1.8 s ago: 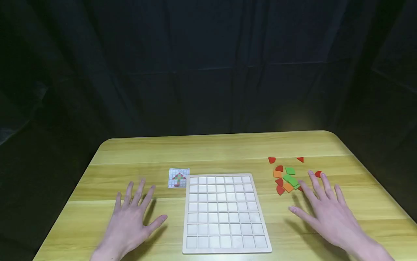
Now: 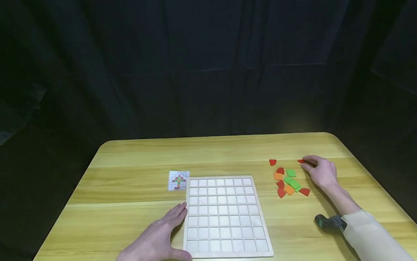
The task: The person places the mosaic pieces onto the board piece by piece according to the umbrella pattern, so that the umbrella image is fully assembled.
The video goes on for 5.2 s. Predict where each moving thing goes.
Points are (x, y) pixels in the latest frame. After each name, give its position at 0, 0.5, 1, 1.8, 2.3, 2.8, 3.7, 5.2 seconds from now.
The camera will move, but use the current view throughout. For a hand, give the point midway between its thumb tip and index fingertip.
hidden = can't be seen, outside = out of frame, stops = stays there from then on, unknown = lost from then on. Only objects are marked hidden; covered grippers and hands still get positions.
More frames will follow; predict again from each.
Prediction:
red triangle mosaic piece: (301, 161) (300, 164) (301, 164) (269, 170) (252, 175) (239, 180) (221, 192) (221, 192)
right hand: (306, 159) (305, 161) (305, 162) (276, 169) (259, 173) (246, 178) (228, 187) (228, 189)

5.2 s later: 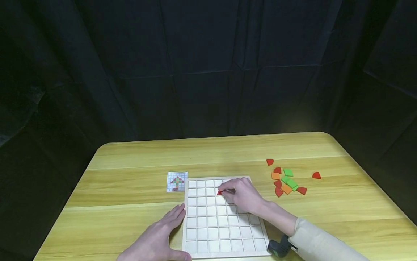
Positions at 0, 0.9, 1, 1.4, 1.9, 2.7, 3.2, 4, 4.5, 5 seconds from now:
red quarter-circle mosaic piece: (302, 191) (302, 191) (302, 191) (302, 191) (302, 191) (302, 191) (299, 191) (297, 191) (297, 189) (287, 190)
right hand: (226, 189) (230, 192) (231, 192) (240, 191) (262, 186) (303, 183) (303, 189) (299, 189) (299, 188) (291, 188)

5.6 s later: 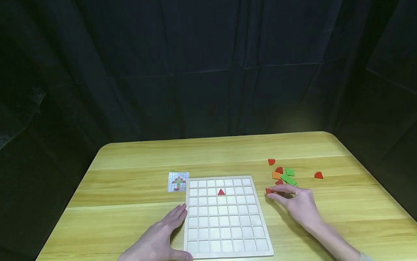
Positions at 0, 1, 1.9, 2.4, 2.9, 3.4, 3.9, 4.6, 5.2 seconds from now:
red quarter-circle mosaic piece: (268, 191) (236, 199) (230, 199) stops
right hand: (273, 190) (241, 197) (236, 198) (237, 198) (249, 196) (287, 181) (322, 170) (319, 172) (316, 172)

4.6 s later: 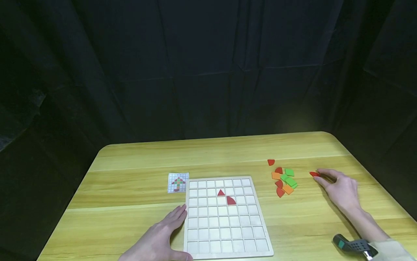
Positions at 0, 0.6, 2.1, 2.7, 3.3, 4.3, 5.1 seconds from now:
red quarter-circle mosaic piece: (314, 174) (313, 174) (257, 198) (244, 208) stops
right hand: (319, 172) (315, 172) (262, 198) (249, 207) (248, 208) (250, 206) (290, 180)

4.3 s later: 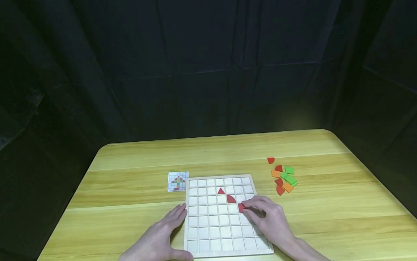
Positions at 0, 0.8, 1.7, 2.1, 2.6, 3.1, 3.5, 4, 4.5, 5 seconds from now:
green square mosaic piece: (290, 179) hidden (291, 179) (284, 178) (264, 187) (248, 191) (232, 198) (223, 199) stops
right hand: (250, 205) (290, 178) (296, 177) (289, 177) (271, 186) (256, 190) (241, 196) (232, 196) stops

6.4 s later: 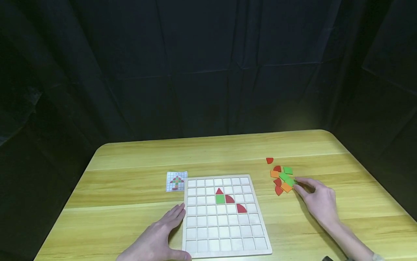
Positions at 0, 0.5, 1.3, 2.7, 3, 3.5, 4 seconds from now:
green square mosaic piece: (291, 182) (290, 182) (291, 181) (236, 206) (233, 207) stops
right hand: (297, 180) (295, 180) (296, 179) (244, 204) (241, 203) stops

